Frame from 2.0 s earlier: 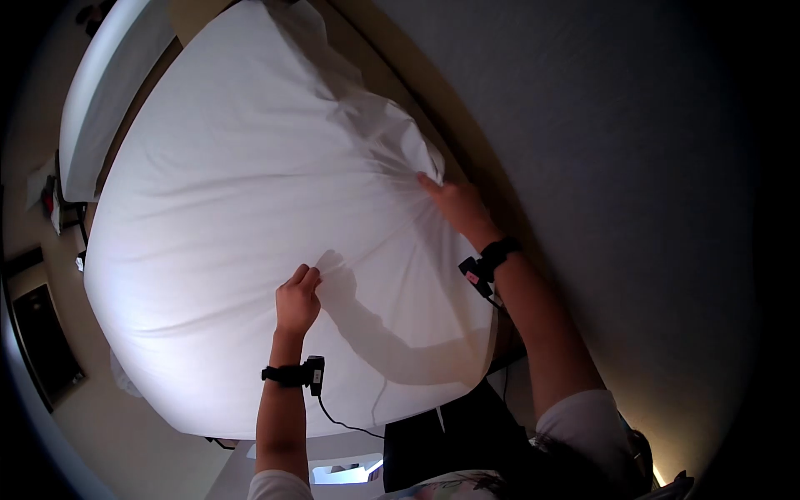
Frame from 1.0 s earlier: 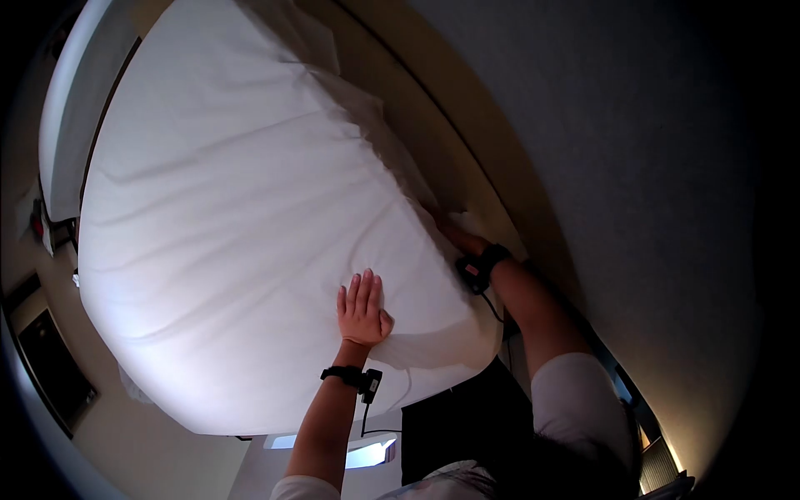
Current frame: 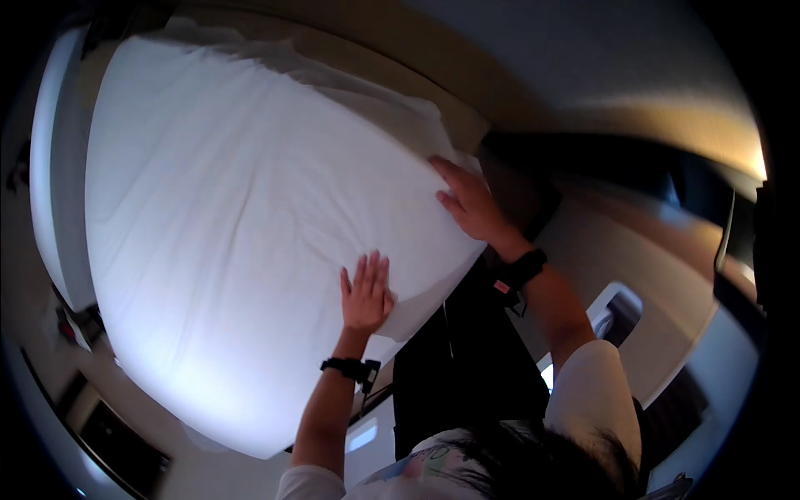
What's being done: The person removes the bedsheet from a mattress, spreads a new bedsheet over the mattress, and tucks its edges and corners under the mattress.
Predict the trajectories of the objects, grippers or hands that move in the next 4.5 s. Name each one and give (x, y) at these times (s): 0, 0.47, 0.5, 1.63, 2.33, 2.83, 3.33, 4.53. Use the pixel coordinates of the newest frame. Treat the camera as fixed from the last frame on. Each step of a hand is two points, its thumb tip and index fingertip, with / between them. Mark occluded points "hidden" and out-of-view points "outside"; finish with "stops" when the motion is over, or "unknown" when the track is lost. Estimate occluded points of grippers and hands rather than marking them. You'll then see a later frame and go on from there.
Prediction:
white bedsheet: (256, 225) (290, 206) (291, 204) (215, 305) (215, 305) (215, 305) (215, 305) (219, 432)
left hand: (384, 288)/(382, 258) (347, 294)/(335, 268) (347, 293)/(334, 268) (413, 453)/(408, 448) outside outside/(322, 499) (281, 492)/(280, 487) (263, 438)/(269, 432)
right hand: (454, 185)/(444, 163) (490, 182)/(473, 189) (488, 176)/(470, 183) (219, 314)/(225, 312) (279, 378)/(290, 373) (241, 463)/(242, 462) (254, 470)/(257, 468) (245, 452)/(239, 448)

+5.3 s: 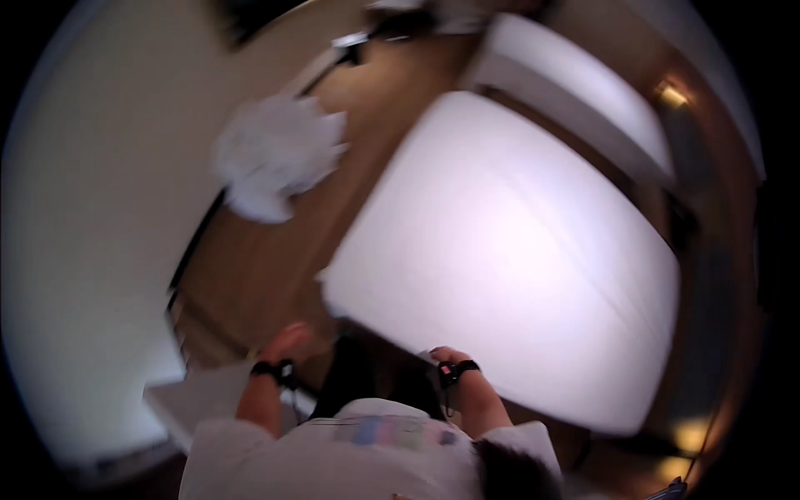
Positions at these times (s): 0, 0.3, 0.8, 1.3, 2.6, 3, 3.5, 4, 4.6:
left hand: (303, 326)/(306, 322) (323, 301)/(329, 305) (428, 457)/(426, 443) (372, 439)/(376, 426) (447, 50)/(459, 52) (483, 42)/(490, 46) (535, 34)/(540, 39) (628, 96)/(632, 102) (640, 111)/(642, 114)
right hand: (432, 355)/(430, 350) (476, 382)/(475, 381) (507, 371)/(503, 366) (534, 357)/(525, 353) (560, 241)/(562, 235) (592, 164)/(591, 162) (603, 150)/(603, 152) (581, 197)/(582, 199) (669, 211)/(667, 214)

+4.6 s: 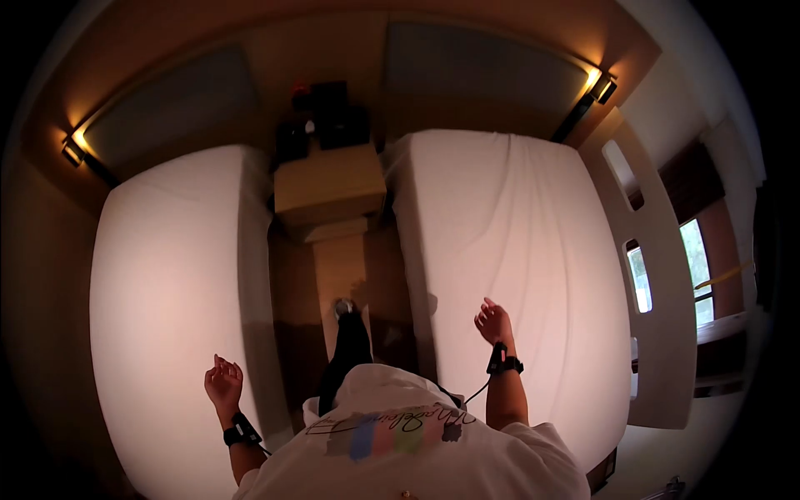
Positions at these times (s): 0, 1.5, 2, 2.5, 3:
white bedsheet: (512, 275) (502, 175) (499, 183) (479, 161) (457, 165)
left hand: (216, 372)/(216, 359) (398, 136)/(403, 136) (383, 139)/(384, 140) (410, 145)/(410, 147) (398, 156)/(396, 166)
right hand: (495, 314)/(490, 306) (455, 158)/(453, 158) (465, 144)/(462, 139) (417, 142)/(412, 137) (422, 150)/(430, 150)

